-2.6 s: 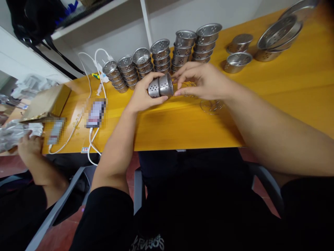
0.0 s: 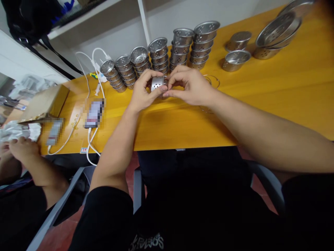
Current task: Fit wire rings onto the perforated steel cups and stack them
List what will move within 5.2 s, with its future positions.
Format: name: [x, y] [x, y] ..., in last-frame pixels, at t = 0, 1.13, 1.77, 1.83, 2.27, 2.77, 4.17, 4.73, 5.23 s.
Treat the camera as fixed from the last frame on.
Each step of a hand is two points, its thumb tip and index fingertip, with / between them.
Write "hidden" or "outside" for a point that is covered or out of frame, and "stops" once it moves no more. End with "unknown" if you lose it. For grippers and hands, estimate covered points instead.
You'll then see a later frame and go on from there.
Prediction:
perforated steel cup: [158, 84] hidden [161, 80] [162, 80] [162, 79] [162, 80] hidden hidden [163, 79]
perforated steel cup: [236, 61] [236, 61] [236, 61] [236, 61] [236, 61] [233, 59] [162, 78] [162, 79] hidden
right hand: [161, 96]/[165, 92] [180, 92]/[185, 86] [167, 86]/[164, 82] [167, 85]/[164, 82] [166, 83]/[163, 76] [212, 65]/[202, 67] [167, 86]/[164, 85] [166, 85]/[169, 86] [179, 87]/[187, 87]

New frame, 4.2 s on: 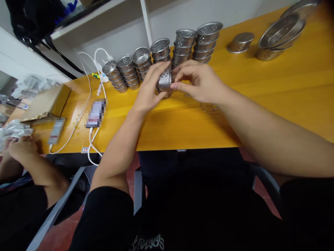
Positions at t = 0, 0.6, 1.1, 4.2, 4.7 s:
perforated steel cup: [278, 31] [278, 31] [278, 31] hidden [163, 69]
perforated steel cup: [285, 40] [285, 40] [285, 40] hidden [156, 84]
right hand: [169, 87]/[165, 85] [169, 86]/[171, 86] [181, 88]/[189, 88] unknown

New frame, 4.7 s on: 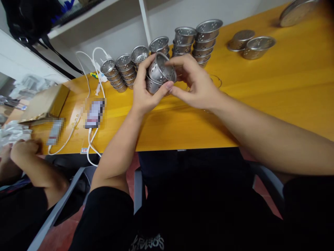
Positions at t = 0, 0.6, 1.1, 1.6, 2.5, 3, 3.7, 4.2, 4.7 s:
perforated steel cup: [162, 68] [164, 77] [165, 78] [144, 64] [186, 53] [175, 68] [181, 64] [188, 56] [188, 58]
perforated steel cup: [154, 84] [154, 87] [154, 88] [138, 79] [145, 82] [157, 85] [161, 92] stops
stack of perforated steel cups: [164, 83] [164, 83] [164, 83] [164, 83] [164, 83] [177, 81] [181, 72] [186, 69] [187, 69]
left hand: [165, 88]/[155, 55] [169, 96]/[166, 66] [171, 99]/[168, 67] [147, 75]/[138, 56] [159, 87]/[151, 60] [170, 93]/[165, 67] [170, 100]/[171, 72] [173, 102]/[172, 78] [173, 101]/[170, 79]
right hand: [165, 90]/[158, 70] [173, 89]/[177, 86] [175, 95]/[181, 85] [180, 89]/[189, 82] [176, 70]/[179, 37] [168, 87]/[169, 76] [172, 93]/[169, 73] [176, 77]/[182, 69] [178, 89]/[188, 37]

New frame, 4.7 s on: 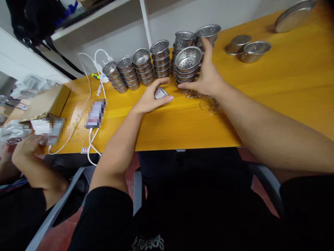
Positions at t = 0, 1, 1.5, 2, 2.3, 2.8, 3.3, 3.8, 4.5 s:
perforated steel cup: [188, 60] [227, 33] [238, 25] stops
perforated steel cup: [161, 93] [161, 88] [162, 88] [161, 86] [161, 87] [165, 90] [159, 86] [161, 89] [160, 85]
stack of perforated steel cups: [187, 71] [214, 53] [230, 42] [226, 45] stops
left hand: [173, 101]/[170, 81] [170, 101]/[162, 80] [170, 101]/[163, 80] [168, 100]/[161, 76] [172, 99]/[164, 80] [176, 104]/[169, 82] [161, 83]/[161, 85] [165, 85]/[163, 88] [165, 95]/[157, 78]

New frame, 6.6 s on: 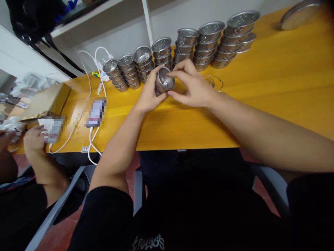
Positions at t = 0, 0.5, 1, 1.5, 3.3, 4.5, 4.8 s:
perforated steel cup: [248, 42] [248, 42] [248, 42] [248, 42] [248, 42] [264, 21] [265, 17]
left hand: [173, 94]/[166, 66] [171, 93]/[168, 66] [175, 95]/[167, 67] [166, 90]/[166, 74] [166, 95]/[158, 76] [167, 94]/[163, 77] [167, 94]/[164, 87]
right hand: [166, 98]/[161, 82] [165, 91]/[164, 83] [171, 83]/[169, 82] [170, 98]/[172, 93] [248, 51]/[250, 33] outside/[270, 2] [258, 8]/[254, 8]

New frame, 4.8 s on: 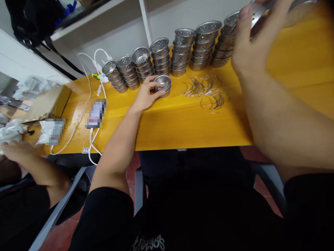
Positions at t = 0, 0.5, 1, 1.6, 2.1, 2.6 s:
perforated steel cup: [257, 17] [175, 75] [164, 80] [162, 83] [162, 87] [155, 77]
left hand: [166, 94]/[163, 88] [173, 96]/[166, 69] [167, 96]/[161, 66] [164, 101]/[164, 75] [164, 105]/[164, 78] [158, 89]/[153, 71]
right hand: [252, 8]/[249, 8] [171, 88]/[183, 68] [167, 94]/[163, 70] [170, 96]/[170, 94] [172, 99]/[171, 95] [184, 98]/[187, 90]

